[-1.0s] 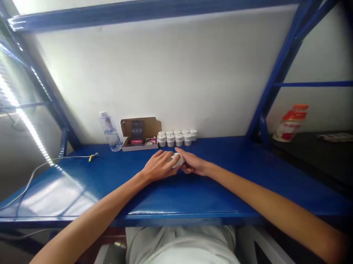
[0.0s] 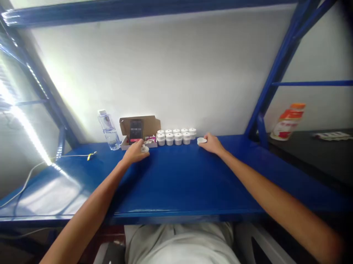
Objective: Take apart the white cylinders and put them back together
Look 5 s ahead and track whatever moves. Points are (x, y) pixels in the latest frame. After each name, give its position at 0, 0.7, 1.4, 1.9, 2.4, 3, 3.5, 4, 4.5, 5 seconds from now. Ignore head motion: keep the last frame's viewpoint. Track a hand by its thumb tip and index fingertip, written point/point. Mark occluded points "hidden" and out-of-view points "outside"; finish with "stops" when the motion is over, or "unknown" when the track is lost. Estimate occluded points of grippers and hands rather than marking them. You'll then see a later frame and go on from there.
white cylinder body: (145, 149) (126, 150) (117, 150) (115, 153) (116, 151) stops
white cylinder cap: (192, 131) (192, 131) (192, 131) (192, 131) (195, 139) (179, 153) (180, 157) (181, 158) (179, 150) (203, 139)
white cylinder body: (193, 136) (193, 136) (193, 136) (193, 136) (195, 145) (174, 156) (176, 158) (176, 161) (161, 147) (156, 155)
left hand: (148, 153)/(145, 147) (131, 153)/(125, 145) (123, 154)/(114, 148) (120, 154)/(114, 149) unknown
right hand: (200, 144)/(204, 140) (200, 144)/(199, 140) (198, 144)/(198, 137) (196, 139)/(194, 131) (193, 142)/(195, 137) (176, 143)/(180, 155) (172, 149)/(180, 162) (172, 149)/(178, 160) (176, 155)/(175, 148) (201, 142)/(205, 139)

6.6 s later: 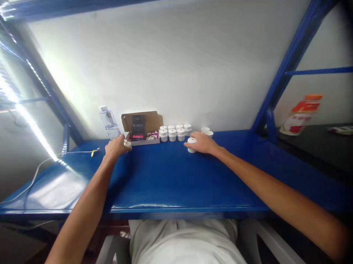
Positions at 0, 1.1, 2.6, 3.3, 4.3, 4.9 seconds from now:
white cylinder cap: (192, 141) (190, 136) (196, 131) stops
white cylinder body: (191, 149) (162, 147) (159, 151) (136, 145) stops
white cylinder cap: (188, 127) (188, 127) (188, 127) (188, 127) (191, 139) (183, 151)
white cylinder body: (188, 133) (188, 133) (188, 133) (188, 133) (191, 145) (176, 151)
left hand: (132, 147)/(125, 140) (163, 142)/(163, 146) (164, 156)/(159, 148) (140, 149)/(137, 140) (159, 149)/(156, 145) (175, 158)/(171, 144)
right hand: (185, 143)/(191, 143) (189, 140)/(188, 133) (195, 144)/(198, 137) (193, 142)/(197, 134) (188, 141)/(189, 137) (177, 143)/(177, 149)

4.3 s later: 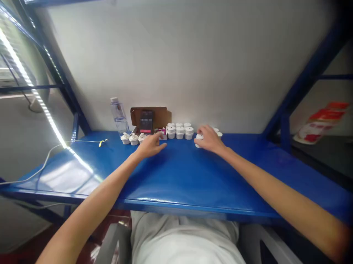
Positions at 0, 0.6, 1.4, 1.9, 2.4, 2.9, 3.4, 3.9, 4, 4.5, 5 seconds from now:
white cylinder cap: (200, 137) (192, 149) (192, 149) (193, 136) (205, 136) (208, 133) stops
white cylinder body: (199, 144) (184, 148) (187, 151) (174, 141) (166, 144) (157, 140) (153, 139) stops
white cylinder cap: (189, 131) (189, 131) (189, 131) (189, 131) (189, 131) (189, 131) (189, 131) (189, 137) (189, 140) (183, 144) (195, 137)
white cylinder body: (189, 136) (189, 136) (189, 136) (189, 136) (189, 136) (189, 136) (189, 136) (189, 143) (188, 148) (179, 145) (165, 138)
left hand: (166, 144)/(163, 140) (183, 155)/(179, 140) (182, 156)/(189, 153) (174, 140)/(173, 140) (168, 151)/(168, 142) (159, 143)/(159, 136) (155, 142)/(155, 134) (156, 140)/(154, 133) (161, 141)/(159, 133) (180, 148)/(176, 146) (164, 138)/(161, 136)
right hand: (195, 139)/(197, 135) (185, 140)/(184, 146) (183, 139)/(187, 149) (193, 142)/(193, 135) (202, 140)/(204, 135) (198, 144)/(200, 141) (193, 145)/(191, 131) (187, 140)/(188, 133) (184, 142)/(188, 137) (182, 137)/(179, 145) (192, 139)/(194, 135)

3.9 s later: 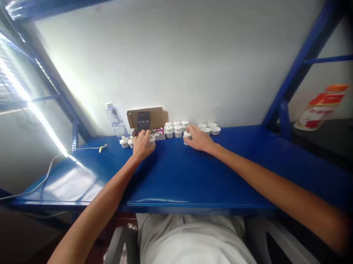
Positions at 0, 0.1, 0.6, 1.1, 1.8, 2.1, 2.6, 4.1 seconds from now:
white cylinder cap: (188, 135) (188, 139) (181, 143) (193, 135) (194, 134) (193, 127) stops
white cylinder body: (187, 142) (187, 147) (177, 145) (162, 139) (160, 144) (161, 144) (159, 140) (159, 140)
white cylinder cap: (185, 123) (185, 123) (185, 123) (185, 123) (185, 123) (185, 123) (185, 123) (182, 151)
white cylinder body: hidden (185, 129) (185, 129) (185, 129) (185, 129) (185, 129) (185, 129) (176, 153)
left hand: (154, 142)/(152, 134) (159, 142)/(157, 134) (178, 147)/(175, 146) (161, 139)/(159, 137) (165, 146)/(159, 142) (164, 146)/(160, 141) (163, 143)/(157, 135) (185, 160)/(179, 147)
right hand: (185, 139)/(186, 131) (183, 141)/(186, 136) (179, 136)/(177, 144) (190, 137)/(192, 132) (187, 144)/(192, 142) (187, 144)/(191, 143) (187, 144)/(190, 141) (177, 139)/(176, 151)

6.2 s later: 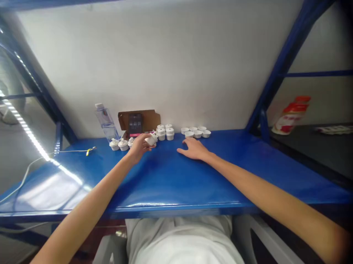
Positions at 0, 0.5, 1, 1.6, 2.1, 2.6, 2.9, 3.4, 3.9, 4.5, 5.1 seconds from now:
white cylinder body: (151, 140) (113, 134) (111, 141) (107, 152) stops
white cylinder cap: (170, 131) (170, 131) (170, 131) (172, 145) (163, 141) (178, 140) (178, 140) (177, 131) stops
white cylinder body: (170, 137) (170, 137) (170, 137) (172, 153) (156, 142) (153, 145) (153, 145) (154, 148) (144, 153) (119, 153) (118, 153)
white cylinder cap: (169, 126) (169, 126) (169, 126) (169, 126) (169, 126) (169, 126) (169, 126) (169, 126) (169, 126) (172, 142) (169, 152)
white cylinder body: hidden hidden hidden (169, 134) (169, 134) (169, 134) (169, 134) (169, 134) (169, 134) (173, 149) (164, 152)
left hand: (152, 136)/(153, 138) (121, 137)/(114, 133) unknown
right hand: (178, 149)/(182, 146) (179, 149)/(181, 145) (179, 148)/(179, 144) (167, 144)/(171, 142) (164, 143)/(162, 141) (177, 143)/(181, 140) (178, 143)/(180, 140) (176, 148)/(178, 146) (173, 144)/(172, 136) (171, 144)/(172, 139) (165, 145)/(167, 152)

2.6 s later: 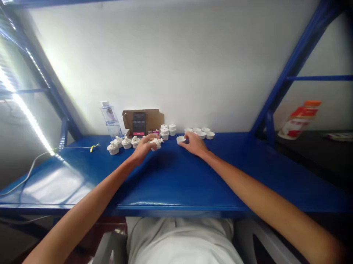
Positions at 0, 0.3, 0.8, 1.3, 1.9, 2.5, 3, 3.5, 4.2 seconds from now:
white cylinder cap: (181, 140) (181, 140) (180, 131) stops
white cylinder body: (157, 144) (157, 144) (158, 146) (147, 151) (122, 150) stops
white cylinder cap: (173, 128) (173, 128) (173, 128) (173, 128) (176, 141) (173, 151) (180, 141) (184, 143) (184, 143)
white cylinder body: (173, 133) (173, 133) (173, 133) (173, 133) (176, 148) (168, 152) (155, 145) (155, 149) (159, 150)
left hand: (156, 147)/(160, 139) (156, 150)/(160, 141) (160, 150)/(159, 142) (150, 156)/(146, 148) (129, 152)/(121, 145) (171, 156)/(166, 153) (155, 142)/(154, 147) (158, 152)/(156, 145) (162, 150)/(158, 148)
right hand: (180, 143)/(185, 140) (181, 143)/(183, 141) (179, 148)/(181, 146) (177, 143)/(176, 136) (174, 144)/(176, 139) (169, 145)/(170, 151) (179, 146)/(178, 135) (181, 146)/(187, 141) (181, 150)/(182, 149)

